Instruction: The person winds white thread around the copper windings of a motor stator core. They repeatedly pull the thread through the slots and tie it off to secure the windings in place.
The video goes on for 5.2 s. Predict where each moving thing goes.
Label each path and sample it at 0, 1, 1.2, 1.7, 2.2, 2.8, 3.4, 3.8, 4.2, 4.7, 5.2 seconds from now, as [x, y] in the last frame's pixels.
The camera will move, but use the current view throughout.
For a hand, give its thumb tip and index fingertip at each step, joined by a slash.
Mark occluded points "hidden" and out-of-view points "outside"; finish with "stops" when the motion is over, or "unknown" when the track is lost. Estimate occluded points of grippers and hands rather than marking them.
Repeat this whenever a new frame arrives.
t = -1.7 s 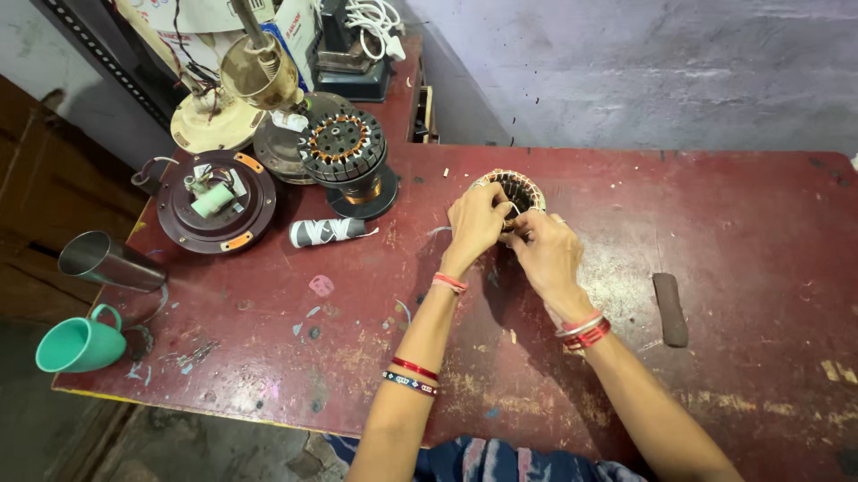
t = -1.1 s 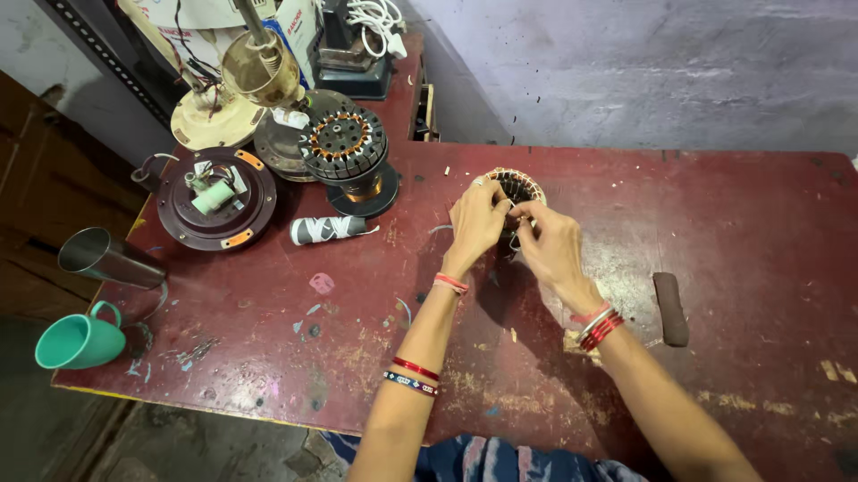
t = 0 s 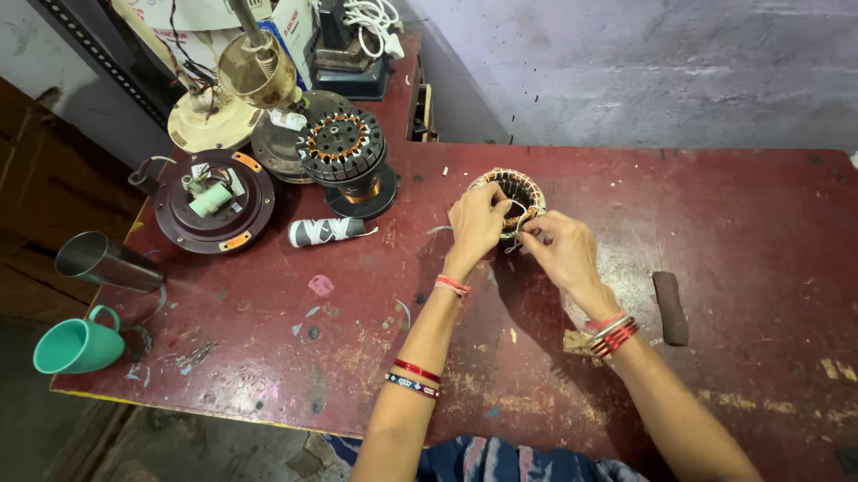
white thread: [519, 220] [516, 221] [512, 221] [522, 213] [522, 211] [527, 202] [527, 202] [518, 204] [520, 206] [537, 198] [531, 213]
right hand: [522, 236]/[526, 231] [523, 207]/[515, 192] [518, 207]/[513, 204] [524, 203]/[517, 196] [526, 194]/[515, 176] [534, 189]/[529, 180] [537, 200]/[539, 188] [510, 228]/[519, 218] [531, 200]/[535, 195] [559, 179]/[555, 186] [547, 190]/[543, 197]

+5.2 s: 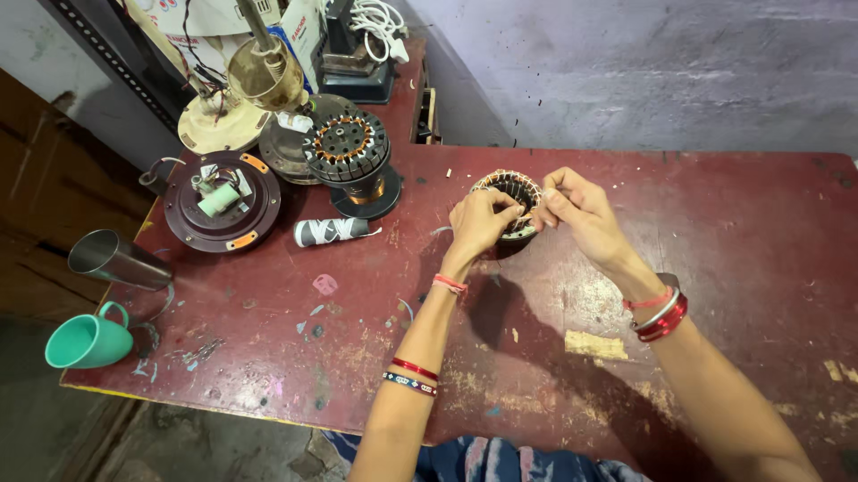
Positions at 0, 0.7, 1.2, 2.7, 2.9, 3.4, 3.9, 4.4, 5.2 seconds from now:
white thread: [532, 213] [537, 231] [526, 242] [573, 177] [589, 211] [587, 219] [583, 228] [578, 213] [578, 208]
left hand: [520, 208]/[514, 207] [530, 247]/[521, 190] [528, 240]/[519, 210] [520, 209]/[515, 208] stops
right hand: [548, 190]/[544, 197] [569, 195]/[561, 204] [543, 235]/[539, 239] [629, 147]/[629, 146] [656, 215]/[655, 209] [654, 229]/[653, 218] [644, 247]/[639, 243] [642, 216]/[637, 210] [650, 199]/[655, 195]

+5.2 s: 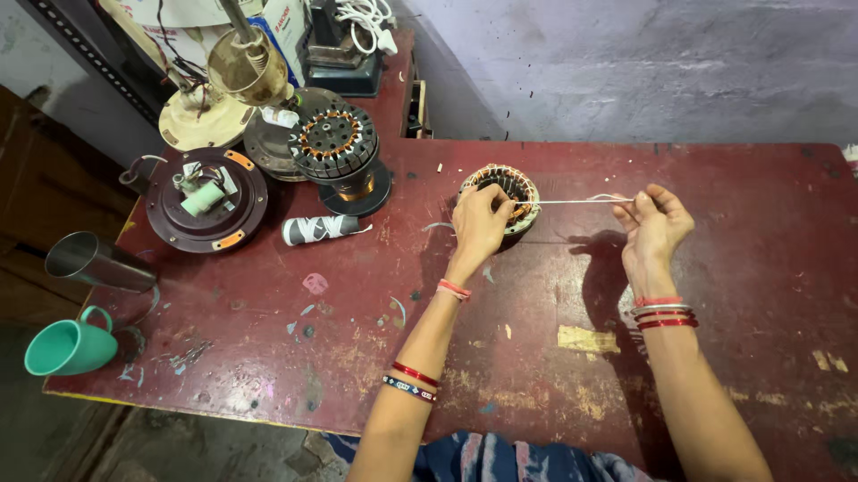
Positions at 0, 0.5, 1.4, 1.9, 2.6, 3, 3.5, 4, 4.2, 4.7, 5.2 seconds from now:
white thread: [571, 202] [549, 226] [528, 225] [523, 217] [517, 215] [516, 215] [517, 217] [520, 215] [516, 207] [519, 203] [507, 197]
right hand: [643, 192]/[647, 188] [585, 209]/[590, 199] [534, 233]/[539, 227] [532, 232]/[535, 228] [523, 229]/[526, 225] [513, 240]/[511, 227] [518, 221]/[531, 220] [530, 214]/[524, 202] [529, 205]/[523, 194] [519, 201]/[515, 180] [517, 205]/[516, 204]

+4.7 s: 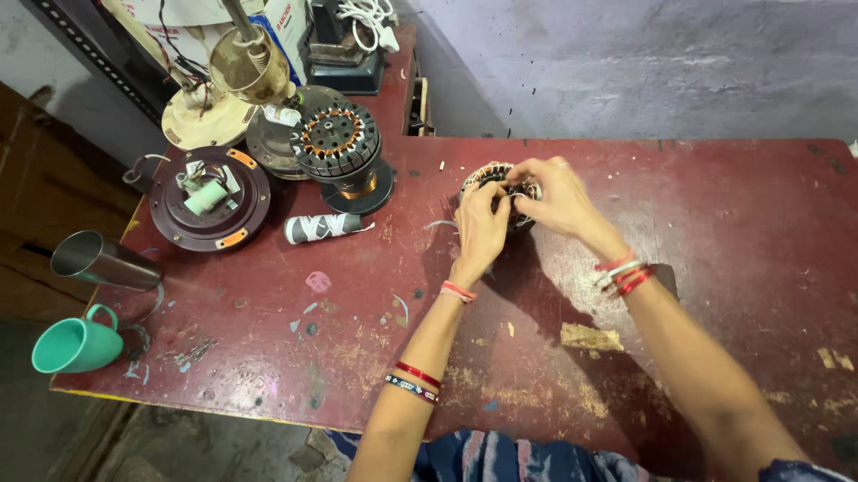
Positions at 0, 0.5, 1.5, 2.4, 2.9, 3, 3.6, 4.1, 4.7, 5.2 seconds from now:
white thread: [519, 201] [507, 195] [512, 206] [521, 210] [525, 202] [531, 198] [533, 225] [524, 242] [540, 185] [548, 189]
left hand: [505, 197]/[501, 198] [500, 195]/[499, 188] [495, 196]/[492, 197] [503, 200]/[500, 199] [512, 205]/[506, 206] [513, 203]/[508, 201] [526, 234]/[514, 198] [527, 233]/[516, 207] [527, 236]/[516, 209] [521, 206]/[519, 200]
right hand: [519, 199]/[515, 178] [517, 203]/[516, 203] [508, 198]/[509, 189] [529, 158]/[528, 169] [523, 144]/[520, 152] [531, 138]/[529, 146] [543, 189]/[539, 197] [544, 225]/[534, 230] [557, 108]/[554, 116] [578, 121]/[576, 131]

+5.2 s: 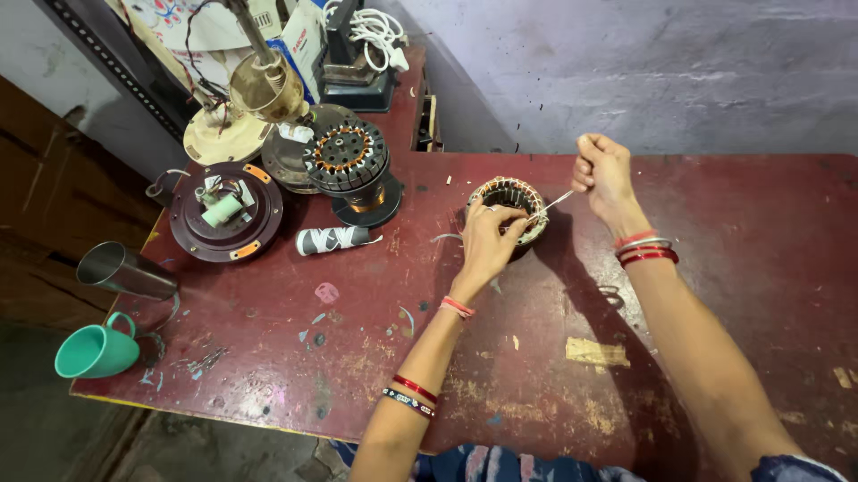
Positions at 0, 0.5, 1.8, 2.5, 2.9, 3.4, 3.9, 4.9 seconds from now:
white thread: [552, 204] [565, 192] [559, 226] [550, 233] [561, 223] stops
right hand: [582, 137]/[581, 146] [623, 138]/[613, 143] [588, 235]/[584, 225] [558, 244]/[561, 235] [585, 229]/[587, 224] [585, 231]/[591, 227] [603, 228]/[603, 222] [597, 228]/[598, 222]

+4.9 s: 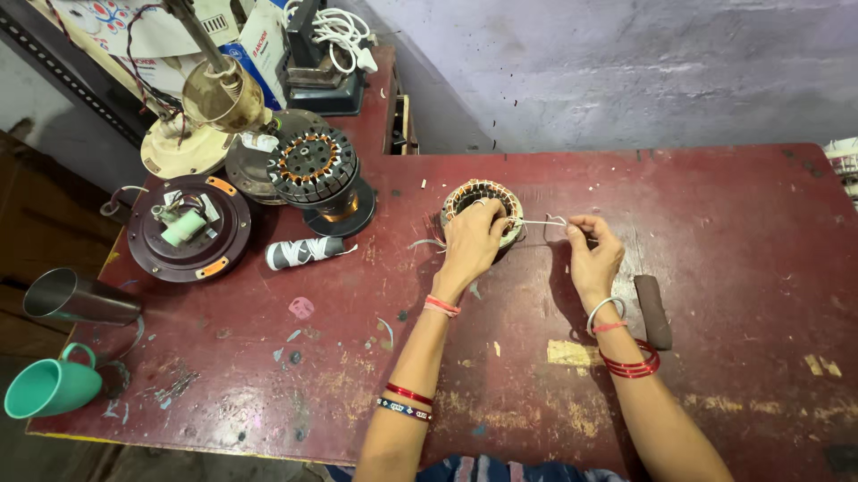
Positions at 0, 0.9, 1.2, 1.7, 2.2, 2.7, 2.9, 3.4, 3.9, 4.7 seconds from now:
right hand: [573, 227]/[574, 221] [574, 230]/[570, 222] [572, 230]/[562, 222] [568, 229]/[566, 218] [544, 246]/[543, 236] [565, 229]/[568, 227] [563, 230]/[566, 231] [558, 232]/[566, 235] [570, 225]/[575, 221] [566, 229]/[578, 215]

